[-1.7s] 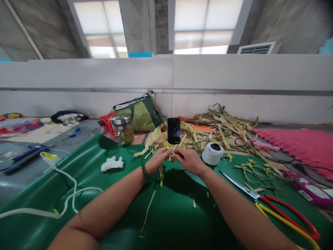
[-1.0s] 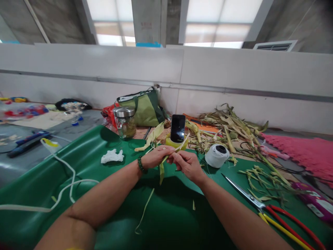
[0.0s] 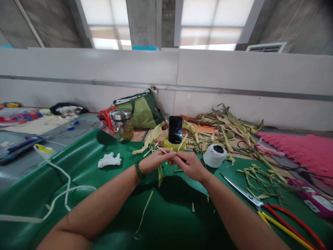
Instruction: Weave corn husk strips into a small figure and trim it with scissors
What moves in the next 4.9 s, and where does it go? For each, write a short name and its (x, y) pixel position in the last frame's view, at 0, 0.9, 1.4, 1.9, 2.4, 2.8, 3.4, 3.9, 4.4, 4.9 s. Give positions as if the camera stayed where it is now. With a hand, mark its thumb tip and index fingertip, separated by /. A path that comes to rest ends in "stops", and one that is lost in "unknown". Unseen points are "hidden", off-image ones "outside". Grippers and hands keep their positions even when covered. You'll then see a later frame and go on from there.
small woven corn husk figure: (174, 151) (176, 156) (170, 147) (172, 151) (173, 150) (173, 151) (175, 150) (180, 151) (183, 148) (182, 150)
left hand: (177, 152)/(173, 162) (180, 166)/(179, 171) (168, 139)/(174, 153) (171, 147)/(174, 155) (172, 149)/(172, 158) (174, 154)/(178, 147) (179, 157)/(176, 152) (182, 160)/(177, 164) (184, 161)/(185, 164) (183, 159)/(181, 165)
right hand: (173, 157)/(173, 165) (173, 157)/(180, 169) (183, 146)/(186, 157) (174, 154)/(179, 163) (175, 153)/(179, 163) (171, 153)/(176, 165) (175, 151)/(173, 152) (176, 154)/(178, 152) (185, 146)/(189, 145) (183, 149)/(186, 147)

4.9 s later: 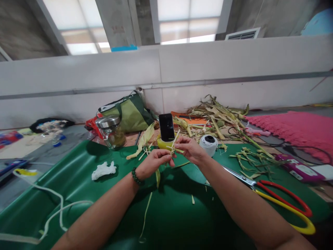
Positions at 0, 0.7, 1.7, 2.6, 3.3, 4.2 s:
small woven corn husk figure: (173, 147) (175, 145) (174, 152) (170, 169) stops
long green corn husk leaf: (158, 177) (158, 177) (158, 177) (154, 171) (144, 170) (150, 158)
left hand: (175, 156)/(175, 162) (174, 158)/(173, 164) (152, 138)/(152, 137) (154, 149)/(145, 155) (152, 140)/(148, 146) (160, 150)/(159, 150)
right hand: (174, 146)/(178, 144) (175, 141)/(179, 140) (174, 146)/(176, 145) (191, 130)/(186, 133) (154, 159)/(160, 160) (161, 149)/(166, 158)

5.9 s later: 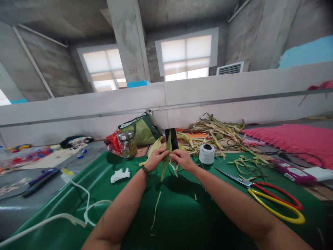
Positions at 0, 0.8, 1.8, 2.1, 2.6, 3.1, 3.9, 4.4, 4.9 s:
long green corn husk leaf: (168, 153) (168, 154) (167, 154) (143, 144) (158, 151) (162, 149) (165, 150) stops
thin pale corn husk sliver: hidden hidden hidden (155, 184) (168, 168) hidden hidden hidden hidden
right hand: (168, 155)/(172, 159) (170, 154)/(171, 156) (168, 149)/(171, 154) (161, 196)/(166, 199) (158, 152)/(165, 154) (163, 152)/(165, 156) (169, 148)/(171, 152) (166, 150)/(169, 153) (164, 154)/(166, 154)

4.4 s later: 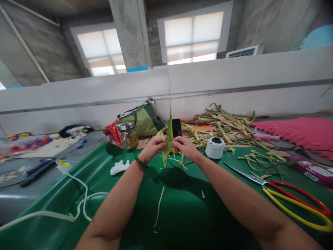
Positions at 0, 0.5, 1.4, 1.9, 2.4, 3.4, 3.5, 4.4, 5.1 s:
long green corn husk leaf: (169, 142) (170, 140) (163, 142) (171, 146) (172, 149) (173, 140) stops
split green corn husk strip: hidden hidden (183, 132) (177, 139) (175, 143) (179, 140) (179, 139) (179, 141) (177, 150)
right hand: (170, 143)/(173, 146) (168, 147)/(170, 147) (180, 139)/(181, 138) (173, 142)/(175, 145) (172, 148)/(173, 149) (175, 142)/(178, 145) (175, 143)/(177, 145) (174, 145)/(176, 147) (172, 151)/(172, 150)

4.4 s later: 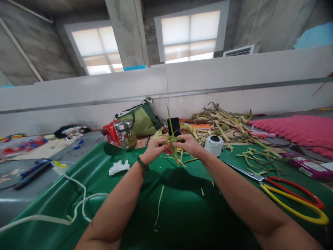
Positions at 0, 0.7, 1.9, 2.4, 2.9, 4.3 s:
long green corn husk leaf: (172, 138) (170, 138) (178, 144) (158, 135) (163, 140) (173, 152)
split green corn husk strip: (177, 140) (176, 148) (185, 121) (188, 172) (196, 175) (196, 175)
left hand: (174, 146)/(172, 149) (168, 147)/(167, 152) (186, 145)/(183, 148) (170, 134)/(166, 136) (180, 141)/(174, 140) (194, 152)/(184, 156)
right hand: (173, 143)/(175, 146) (171, 150)/(171, 149) (177, 133)/(181, 137) (194, 166)/(195, 163) (277, 187)/(263, 176) unknown

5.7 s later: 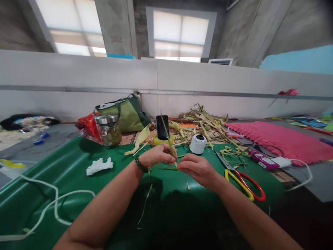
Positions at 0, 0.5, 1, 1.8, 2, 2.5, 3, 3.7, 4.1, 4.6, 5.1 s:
long green corn husk leaf: (169, 143) (174, 132) (171, 131) (157, 136) (154, 138) (152, 140) (149, 139) (160, 148) (159, 146) (163, 142) (186, 145)
red and yellow handled scissors: (229, 169) (229, 169) (229, 169) (233, 169) (272, 180) (232, 183) (219, 181) (194, 176) (202, 174) (227, 158) (231, 185)
left hand: (177, 162)/(176, 159) (175, 147)/(172, 146) (177, 148)/(174, 147) (175, 142)/(170, 141) (174, 140)/(167, 139) (171, 138)/(163, 140) (167, 135)/(160, 137) (178, 145)/(169, 147) (178, 145)/(171, 146) (179, 148)/(173, 148) (184, 157)/(179, 166)
right hand: (181, 168)/(176, 171) (172, 147)/(176, 149) (173, 150)/(175, 150) (248, 181)/(245, 167) (257, 184)/(263, 172) (223, 195)/(214, 180) (204, 197)/(205, 169) (186, 177)/(188, 175) (194, 172)/(196, 174) (226, 161)/(229, 159) (226, 202)/(220, 177)

